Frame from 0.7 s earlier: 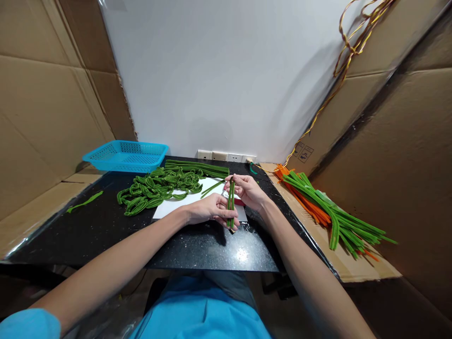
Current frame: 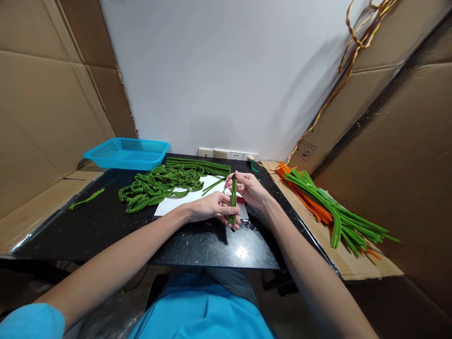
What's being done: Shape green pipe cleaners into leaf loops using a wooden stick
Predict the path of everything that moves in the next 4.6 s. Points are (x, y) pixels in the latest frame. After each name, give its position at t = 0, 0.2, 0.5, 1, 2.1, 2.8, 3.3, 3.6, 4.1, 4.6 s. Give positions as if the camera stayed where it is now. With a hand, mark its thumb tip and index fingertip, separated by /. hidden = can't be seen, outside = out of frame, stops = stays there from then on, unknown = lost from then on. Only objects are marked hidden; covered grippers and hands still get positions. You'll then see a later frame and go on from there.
folded green pipe cleaner: (234, 199) (234, 198) (234, 197) (234, 199) (217, 173) (217, 172) (224, 178) (224, 177) (219, 180) (224, 179)
left hand: (242, 212)/(238, 218) (242, 203)/(239, 214) (241, 200)/(239, 211) (240, 203)/(236, 212) (226, 176)/(226, 180) (216, 169)/(212, 173) (223, 179)/(221, 180) (221, 177)/(218, 179) (221, 177)/(217, 182) (223, 178)/(221, 182)
right hand: (235, 172)/(228, 177) (236, 171)/(229, 176) (236, 170)/(229, 176) (237, 172)/(231, 177) (227, 178)/(222, 173) (231, 175)/(232, 178) (233, 172)/(233, 176) (234, 172)/(233, 174) (227, 181)/(223, 176) (233, 178)/(228, 181)

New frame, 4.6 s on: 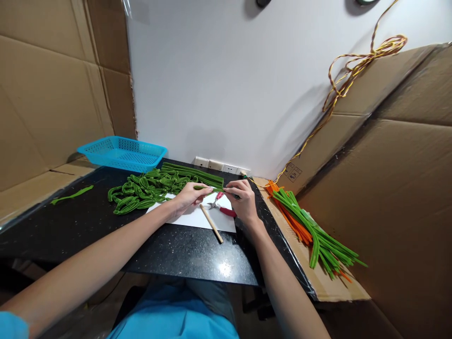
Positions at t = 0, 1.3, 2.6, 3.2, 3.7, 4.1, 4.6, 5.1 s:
right hand: (225, 190)/(220, 192) (218, 194)/(217, 193) (218, 191)/(215, 190) (215, 188)/(211, 192) (214, 190)/(212, 189) (215, 197)/(212, 197) (218, 193)/(214, 193) (214, 194)/(212, 199)

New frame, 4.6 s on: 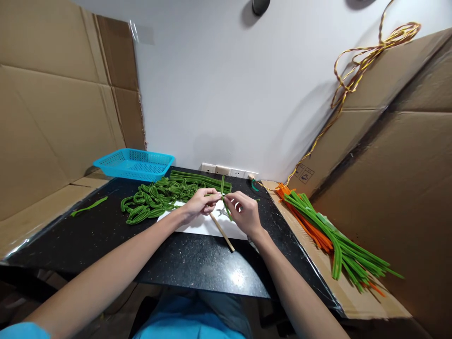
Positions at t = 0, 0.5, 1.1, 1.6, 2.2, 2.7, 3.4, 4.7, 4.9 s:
left hand: (225, 194)/(216, 199) (224, 193)/(217, 200) (224, 193)/(217, 199) (225, 195)/(220, 201) (221, 194)/(219, 199) (223, 197)/(221, 202) (220, 201)/(218, 203) (219, 195)/(215, 198) (221, 197)/(218, 200)
right hand: (226, 199)/(222, 200) (222, 200)/(220, 206) (227, 199)/(220, 191) (227, 200)/(220, 195) (224, 202)/(217, 201) (225, 201)/(218, 198) (228, 206)/(217, 198) (227, 198)/(226, 192) (227, 202)/(219, 197)

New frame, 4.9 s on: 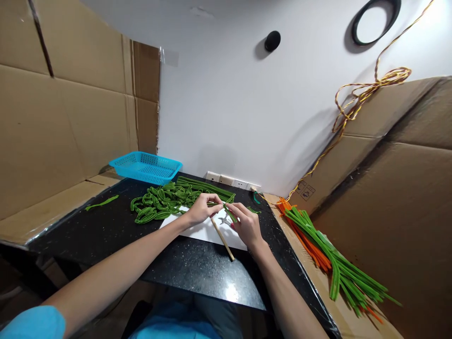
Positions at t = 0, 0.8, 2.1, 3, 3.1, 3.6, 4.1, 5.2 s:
folded green pipe cleaner: (226, 205) (227, 215) (225, 211) (223, 205) stops
left hand: (225, 206)/(222, 209) (223, 215)/(225, 217) (226, 214)/(221, 216) (225, 199)/(220, 202) (227, 201)/(222, 206) (227, 207)/(221, 214) (230, 211)/(226, 217) (225, 208)/(224, 211)
right hand: (230, 211)/(223, 206) (225, 207)/(229, 218) (221, 212)/(225, 218) (224, 205)/(225, 215) (223, 207)/(225, 218) (222, 210)/(225, 218) (225, 208)/(224, 210) (226, 208)/(225, 209)

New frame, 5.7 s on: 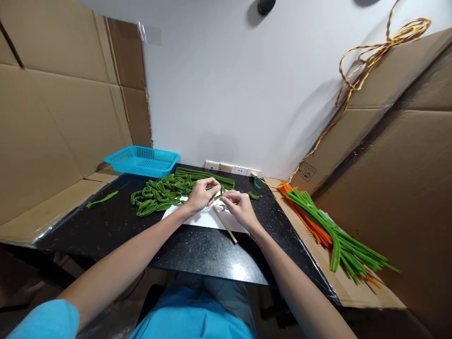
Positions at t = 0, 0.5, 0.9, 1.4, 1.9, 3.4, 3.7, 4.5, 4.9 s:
folded green pipe cleaner: (218, 196) (226, 190) (232, 194) (230, 193) (229, 201) (232, 209) (232, 206) (228, 193) (232, 205)
left hand: (223, 186)/(219, 191) (226, 188)/(223, 190) (233, 200)/(228, 204) (229, 193)/(228, 197) (224, 204)/(226, 208) (225, 218)/(224, 223) (229, 209)/(226, 213) (227, 199)/(228, 201) (230, 209)/(231, 210)
right hand: (220, 197)/(219, 202) (228, 192)/(222, 194) (234, 186)/(235, 200) (242, 181)/(232, 189) (227, 191)/(228, 199) (229, 209)/(228, 210) (229, 208)/(226, 210) (230, 192)/(228, 193) (232, 196)/(237, 205)

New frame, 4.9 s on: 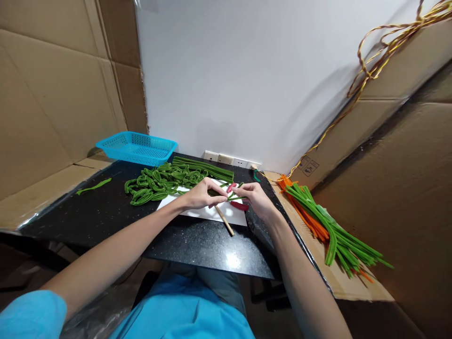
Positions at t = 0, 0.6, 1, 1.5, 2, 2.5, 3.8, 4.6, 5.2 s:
folded green pipe cleaner: (230, 197) (229, 179) (231, 178) (229, 183) (233, 182) (231, 177) (231, 183) (238, 190) (222, 179)
left hand: (228, 201)/(230, 202) (225, 183)/(223, 185) (225, 183)/(225, 185) (229, 188)/(227, 192) (230, 187)/(227, 194) (229, 181)/(225, 189) (225, 188)/(228, 186) (235, 199)/(229, 200) (222, 184)/(218, 187)
right hand: (231, 188)/(236, 197) (233, 181)/(234, 187) (236, 179)/(234, 183) (240, 178)/(239, 180) (237, 180)/(236, 181) (229, 189)/(243, 164) (228, 183)/(228, 192) (235, 194)/(235, 200) (228, 185)/(228, 188)

